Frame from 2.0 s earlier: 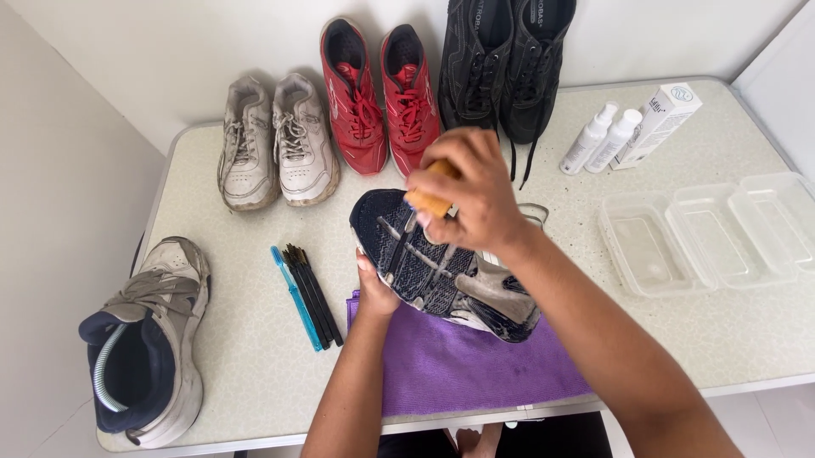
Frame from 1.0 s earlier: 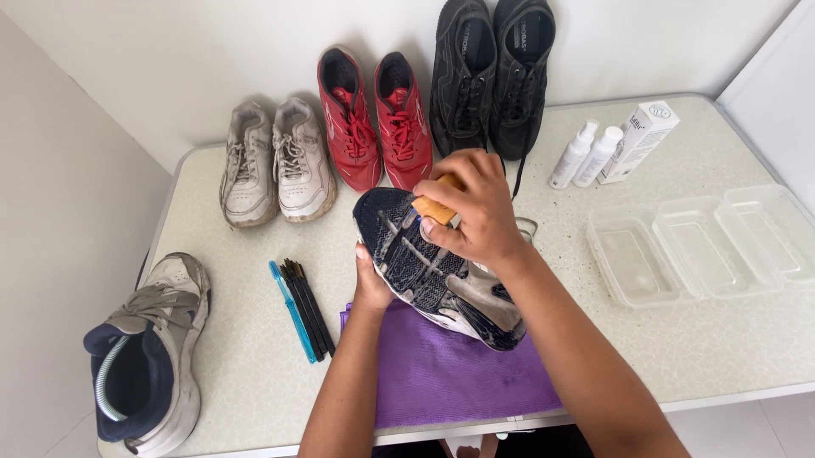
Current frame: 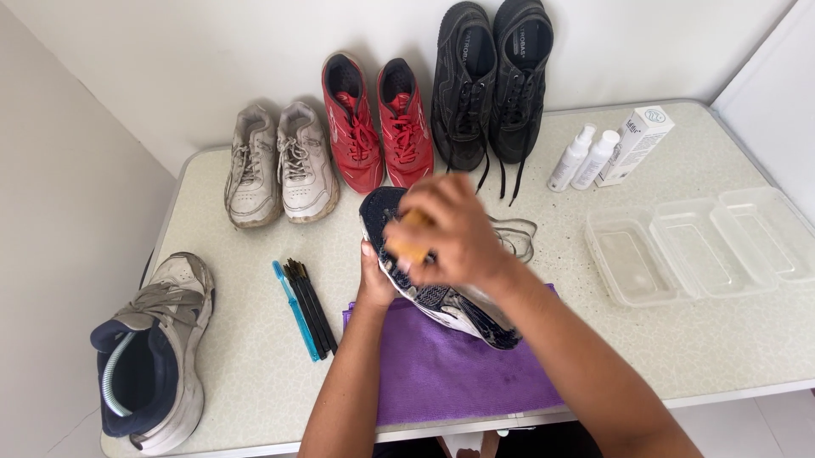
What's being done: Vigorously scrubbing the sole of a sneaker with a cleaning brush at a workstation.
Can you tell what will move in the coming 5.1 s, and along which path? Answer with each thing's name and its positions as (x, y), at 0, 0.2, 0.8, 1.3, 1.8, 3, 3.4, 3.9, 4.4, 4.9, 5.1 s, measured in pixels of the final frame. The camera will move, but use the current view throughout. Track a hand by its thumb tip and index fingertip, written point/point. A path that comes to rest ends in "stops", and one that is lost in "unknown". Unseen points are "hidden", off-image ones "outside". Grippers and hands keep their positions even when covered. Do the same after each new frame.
white sneaker with navy sole: (438, 277) (444, 271) (440, 270) (443, 271) (444, 275) (442, 272) (441, 278) (441, 283) (441, 291) (444, 293) (447, 274)
wooden scrub brush with blue bristles: (410, 237) (431, 203) (420, 198) (428, 204) (416, 220) (419, 197) (388, 222) (381, 233) (376, 241) (363, 246) (378, 182)
left hand: (368, 243)/(395, 220) (371, 241)/(394, 217) (369, 240)/(399, 216) (370, 240)/(402, 215) (372, 244)/(400, 225) (367, 243)/(398, 216) (372, 247)/(406, 237) (367, 248)/(404, 228) (373, 250)/(401, 225) (405, 258)/(404, 251) (375, 250)/(410, 221)
right hand: (402, 265)/(386, 234) (415, 234)/(402, 200) (406, 230)/(391, 198) (414, 236)/(398, 202) (405, 246)/(388, 214) (405, 227)/(389, 195) (372, 255)/(364, 225) (368, 260)/(360, 231) (364, 270)/(354, 237) (350, 272)/(344, 244) (367, 206)/(352, 185)

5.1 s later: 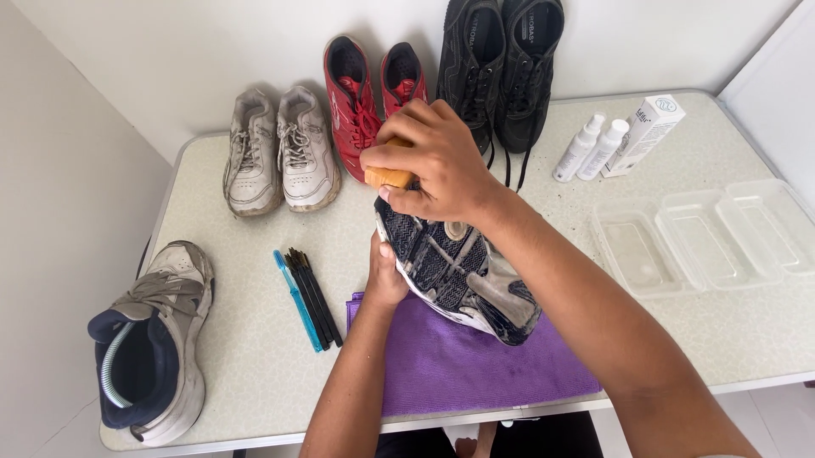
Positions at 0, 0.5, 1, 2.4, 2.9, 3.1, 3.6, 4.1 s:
white sneaker with navy sole: (456, 265) (459, 266) (458, 265) (432, 261) (435, 260) (421, 254) (436, 271) (440, 265)
wooden scrub brush with blue bristles: (390, 169) (380, 169) (373, 179) (458, 247) (476, 253) (447, 238) (434, 207) (479, 257)
left hand: (383, 240)/(418, 211) (389, 245)/(422, 209) (387, 247)/(421, 211) (361, 233)/(399, 206) (358, 231)/(392, 204) (340, 225)/(375, 195) (362, 236)/(405, 208) (367, 230)/(405, 208)
right hand: (378, 194)/(363, 172) (370, 189)/(353, 174) (361, 198)/(344, 183) (439, 264)/(456, 231) (462, 267)/(472, 219) (435, 247)/(435, 213) (425, 218)/(416, 171) (468, 271)/(460, 235)

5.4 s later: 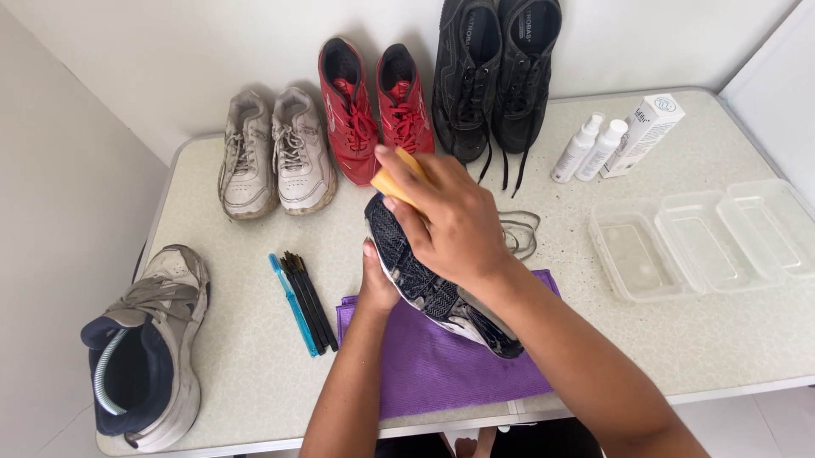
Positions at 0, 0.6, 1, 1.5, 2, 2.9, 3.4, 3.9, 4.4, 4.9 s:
white sneaker with navy sole: (433, 280) (438, 267) (433, 278) (437, 275) (426, 250) (398, 244) (396, 242) (392, 243) stops
wooden scrub brush with blue bristles: (401, 179) (462, 231) (415, 200) (439, 213) (438, 188) (404, 256) (405, 259) (402, 265) stops
left hand: (366, 236)/(406, 217) (371, 232)/(412, 213) (364, 230)/(419, 210) (372, 237)/(419, 213) (336, 215)/(376, 191) (336, 222)/(388, 212) (341, 229)/(388, 214) (332, 220)/(380, 204) (322, 219)/(374, 209) (329, 226)/(377, 208)
right hand: (395, 197)/(382, 154) (452, 246)/(449, 209) (408, 213)/(396, 173) (427, 227)/(419, 188) (433, 208)/(422, 157) (393, 275)/(382, 238) (391, 279)/(384, 246) (390, 285)/(378, 256) stops

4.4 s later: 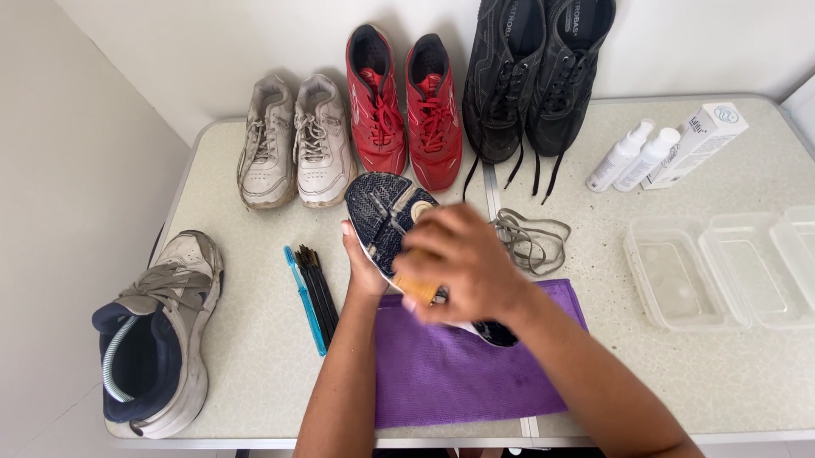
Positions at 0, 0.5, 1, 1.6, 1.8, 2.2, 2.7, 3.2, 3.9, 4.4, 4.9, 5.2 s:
white sneaker with navy sole: (407, 248) (404, 248) (406, 249) (431, 272) (439, 272) (437, 273) (418, 250) (434, 267) (400, 253) (397, 246) (421, 243) (427, 243)
wooden scrub brush with blue bristles: (419, 277) (414, 277) (409, 286) (432, 247) (508, 170) (504, 178) (389, 307) (427, 256) (404, 282) (382, 316) (445, 224) (463, 207)
left hand: (337, 217)/(392, 208) (344, 225)/(395, 209) (334, 216)/(400, 220) (352, 228)/(399, 216) (346, 235)/(394, 209) (338, 240)/(385, 208) (361, 237)/(418, 221) (342, 216)/(402, 199) (305, 219)/(357, 194) (304, 212)/(348, 180) (335, 176)/(384, 161) (349, 174)/(399, 158)
right hand: (406, 297)/(394, 265) (402, 292)/(394, 262) (395, 301)/(386, 268) (417, 264)/(411, 230) (499, 176)/(493, 154) (490, 190)/(483, 159) (371, 321)/(362, 287) (411, 275)/(397, 242) (388, 304)/(378, 269) (370, 332)/(359, 299) (428, 242)/(426, 208) (439, 226)/(441, 193)

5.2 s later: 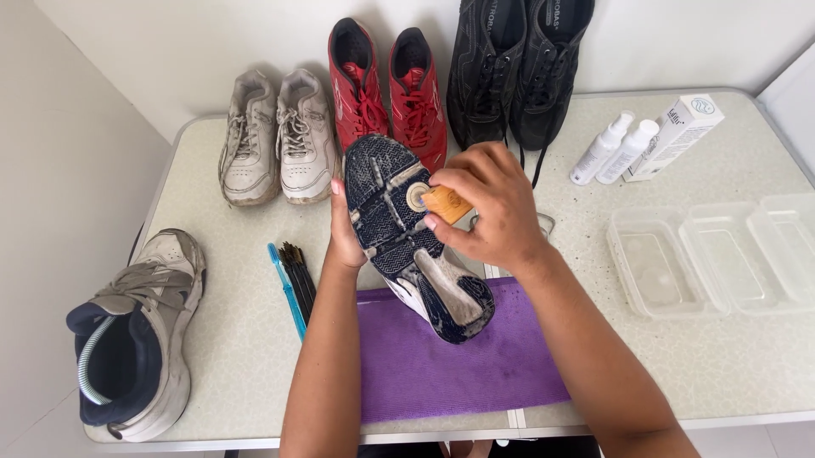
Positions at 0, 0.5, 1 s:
wooden scrub brush with blue bristles: (448, 201) (420, 232) (456, 198)
left hand: (333, 170)/(385, 154) (322, 183)/(381, 170) (330, 194)/(376, 170)
right hand: (424, 220)/(426, 187) (402, 249)/(399, 220) (434, 210)/(441, 179)

